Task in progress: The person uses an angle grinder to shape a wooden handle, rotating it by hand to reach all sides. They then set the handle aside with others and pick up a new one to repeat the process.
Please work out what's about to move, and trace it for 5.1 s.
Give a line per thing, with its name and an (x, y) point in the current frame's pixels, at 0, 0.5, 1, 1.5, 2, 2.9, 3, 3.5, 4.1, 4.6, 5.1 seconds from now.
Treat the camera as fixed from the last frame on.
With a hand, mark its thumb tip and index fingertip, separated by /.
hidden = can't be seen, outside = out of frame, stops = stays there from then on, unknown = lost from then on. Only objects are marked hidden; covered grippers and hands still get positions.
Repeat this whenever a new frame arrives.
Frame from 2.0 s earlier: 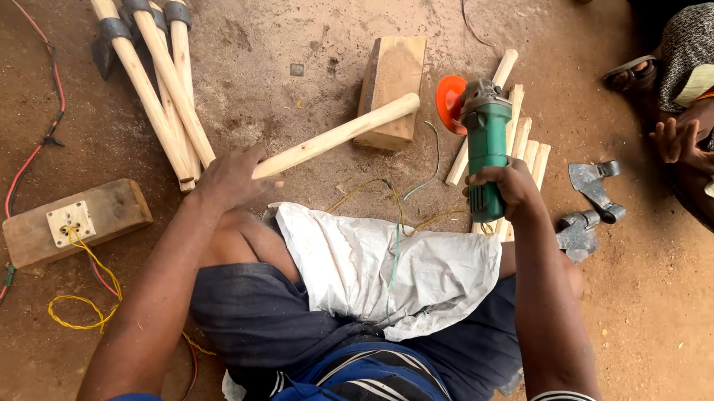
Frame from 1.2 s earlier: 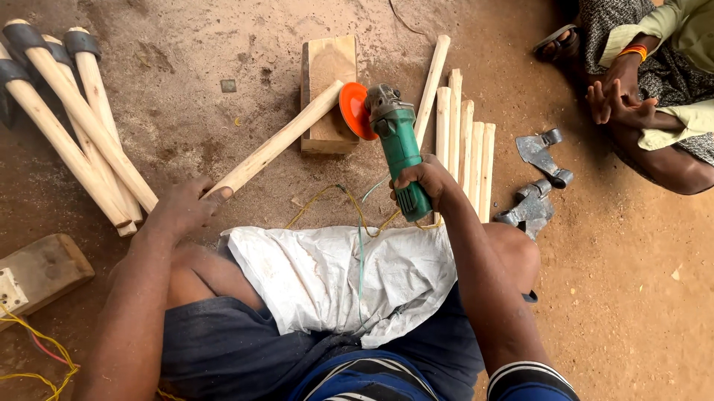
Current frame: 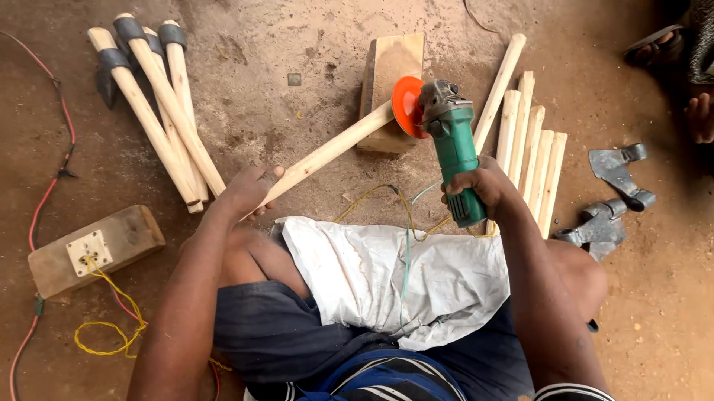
green angle grinder with orange disc: (451, 143) (448, 152) (449, 145) (440, 143) (439, 156) (412, 131) (410, 121) (360, 142) (363, 159) (340, 163) (326, 159)
pale wooden handle: (324, 154) (310, 132) (329, 145) (311, 161) (308, 142) outside outside outside stops
small dark metal axe head: hidden hidden hidden hidden hidden (523, 360) (523, 360) (523, 360) (523, 360) (535, 334) (618, 59)
left hand: (280, 169)/(279, 179) (286, 188)/(267, 171) (284, 192)/(273, 169) (279, 179)/(285, 191) (262, 186)/(283, 200) (579, 14)/outside (606, 48)/outside (372, 166)/(373, 176) (387, 203)/(378, 181) (369, 208)/(357, 181) (365, 202)/(356, 180)
right hand: (452, 189)/(448, 177) (453, 195)/(452, 183) (457, 187)/(452, 171) (445, 187)/(438, 177) (435, 199)/(430, 185) (404, 184)/(406, 174) (404, 185)/(404, 175) (363, 197)/(383, 163) (589, 304)/(592, 294) (542, 316)/(547, 328) (669, 63)/(684, 71)

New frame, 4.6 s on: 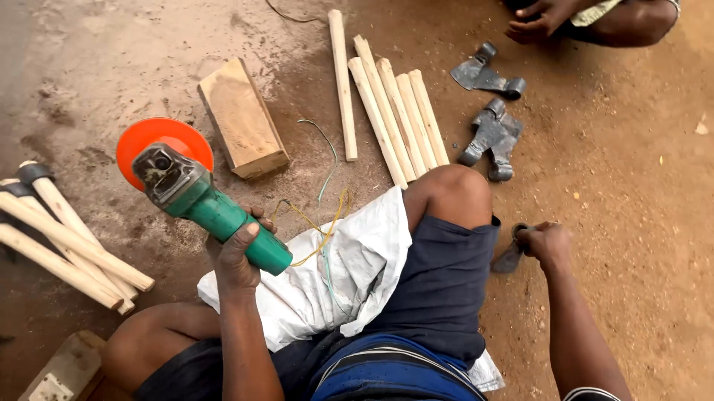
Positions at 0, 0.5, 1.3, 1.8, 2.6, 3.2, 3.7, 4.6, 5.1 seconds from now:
green angle grinder with orange disc: (203, 200) (192, 203) (274, 135) (376, 84) (389, 74) (375, 81) (346, 105) (293, 184) (321, 144)
pale wooden handle: (343, 86) (343, 86) (343, 86) (334, 108) (98, 80) (210, 109) (255, 174) (256, 175) (255, 193)
small dark metal axe head: (512, 250) outside outside stops
left hand: (251, 224)/(237, 206) (248, 220)/(239, 206) (312, 168)/(299, 144) (345, 153)/(332, 156) outside (226, 165)/(201, 159) (232, 225)/(204, 224) (234, 248)/(224, 242) (232, 254)/(226, 249)
right hand: (517, 229)/(529, 237) outside (302, 199)/(300, 161) (364, 153)/(371, 131) (371, 146)/(373, 124) (367, 148)/(366, 127) (358, 158)/(359, 137) (326, 220)/(325, 195) (346, 190)/(350, 163)

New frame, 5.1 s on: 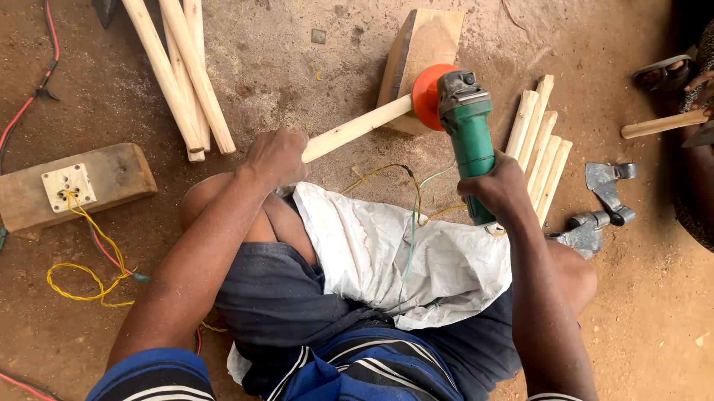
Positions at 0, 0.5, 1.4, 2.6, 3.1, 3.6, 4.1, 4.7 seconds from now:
green angle grinder with orange disc: (467, 134) (490, 129) (510, 134) (409, 143) (500, 112) (416, 145) (453, 125) (425, 142)
pale wooden handle: (363, 125) (370, 123) (374, 125) (378, 119) (379, 116) (371, 119) (365, 119) (367, 114)
left hand: (301, 163)/(296, 153) (307, 141)/(300, 140) (296, 141)/(292, 142) (303, 177)/(296, 161) (300, 182)/(296, 164) (309, 173)/(299, 146) (295, 176)/(292, 155) (296, 174)/(289, 158)
right hand: (460, 190)/(473, 168) (486, 171)/(492, 159) (497, 177)/(502, 169) (430, 199)/(438, 174) (487, 162)/(498, 153) (431, 204)/(439, 180) (453, 175)/(460, 158) (431, 195)/(437, 175)

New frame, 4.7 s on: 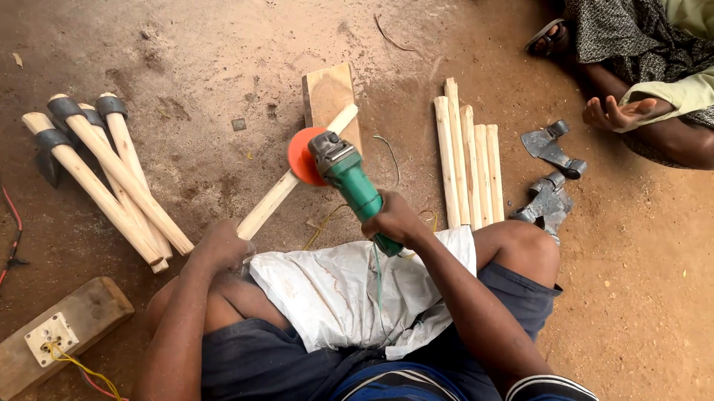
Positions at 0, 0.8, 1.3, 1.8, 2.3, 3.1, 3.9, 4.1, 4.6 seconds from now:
green angle grinder with orange disc: (349, 182) (339, 191) (331, 198) (348, 183) (379, 160) (365, 167) (376, 158) (341, 170) (323, 187)
pale wooden handle: (292, 176) (292, 182) (290, 183) (291, 187) (291, 186) (295, 184) (290, 184) (286, 174) (273, 181)
left hand: (251, 250)/(242, 238) (254, 238)/(228, 239) (256, 239)/(228, 244) (234, 246)/(225, 241) (237, 249)/(227, 245) (245, 261)/(237, 247) (237, 239)/(229, 235) (251, 233)/(230, 216) (243, 231)/(209, 234)
right hand: (371, 225)/(373, 205) (360, 245)/(358, 218) (359, 248)/(362, 222) (372, 229)/(377, 209) (390, 208)/(397, 189) (383, 219)/(390, 197) (382, 203)/(387, 198) (370, 220)/(374, 203) (349, 236)/(353, 216)

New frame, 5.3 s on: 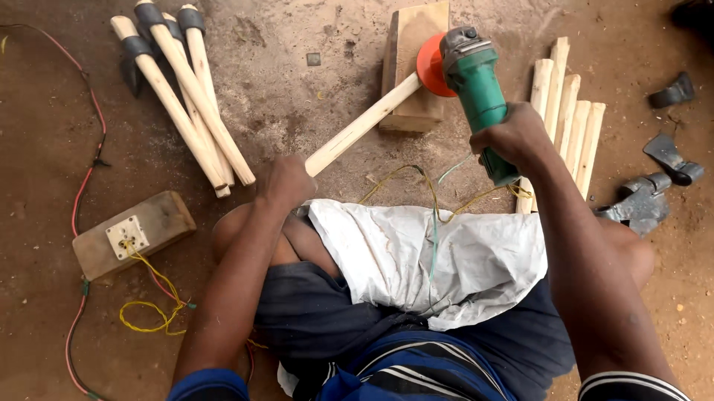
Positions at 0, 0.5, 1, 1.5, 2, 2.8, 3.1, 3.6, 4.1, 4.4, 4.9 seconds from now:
green angle grinder with orange disc: (475, 92) (424, 150) (491, 93) (434, 136) (478, 92) (465, 106) (469, 96) (458, 111) (457, 89) (423, 107) (434, 97)
pale wooden handle: (368, 120) (370, 130) (376, 128) (371, 128) (367, 121) (362, 125) (363, 121) (356, 124) (353, 114) (354, 107) (344, 110)
left hand: (307, 181)/(301, 172) (308, 184)/(303, 177) (319, 201)/(310, 190) (325, 204)/(317, 202) (329, 200)/(310, 175) (312, 197)/(306, 179) (309, 188)/(300, 175) (299, 180)/(292, 168) (310, 186)/(300, 180) (312, 178)/(300, 176) (309, 159)/(283, 166)
right hand: (474, 146)/(482, 134) (446, 210)/(453, 184) (488, 146)/(496, 136) (450, 197)/(457, 173) (481, 145)/(488, 133) (472, 164)/(482, 145) (472, 149)/(485, 134) (452, 169)/(457, 163) (446, 154)/(451, 146) (436, 170)/(440, 158) (432, 165)/(437, 154)

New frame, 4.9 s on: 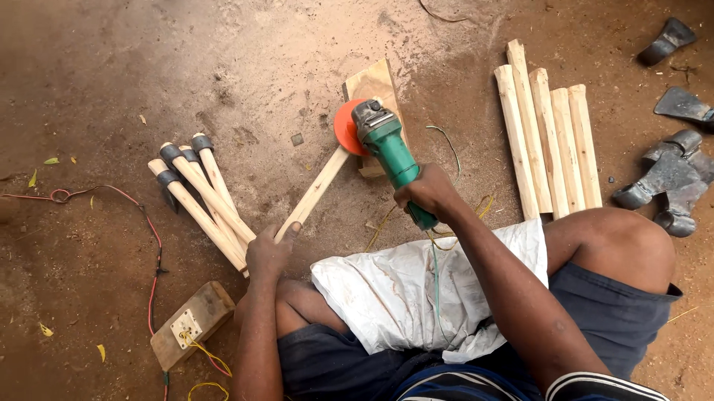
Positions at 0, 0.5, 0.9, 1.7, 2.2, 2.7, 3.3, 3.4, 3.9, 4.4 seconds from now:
green angle grinder with orange disc: (386, 149) (389, 138) (389, 137) (378, 197) (441, 129) (425, 188) (391, 207) (403, 195) (432, 155) (446, 141)
pale wooden handle: (324, 178) (327, 173) (322, 180) (357, 165) (355, 175) (355, 191) (359, 185) (358, 188) (353, 190) (362, 184)
left hand: (301, 228)/(285, 239) (292, 222)/(281, 235) (285, 219)/(289, 233) (326, 239)/(316, 231) (328, 232)/(313, 228) (321, 244)/(310, 236) (315, 226)/(306, 225) (312, 227)/(306, 228) (321, 233)/(310, 227) (335, 247)/(319, 238)
right hand: (402, 207)/(407, 196) (398, 196)/(403, 187) (398, 196)/(401, 186) (423, 235)/(428, 211) (453, 171)/(465, 159) (451, 240)/(458, 218) (425, 252)/(428, 227) (433, 243)/(439, 220) (456, 200)/(462, 185) (463, 190)/(472, 177)

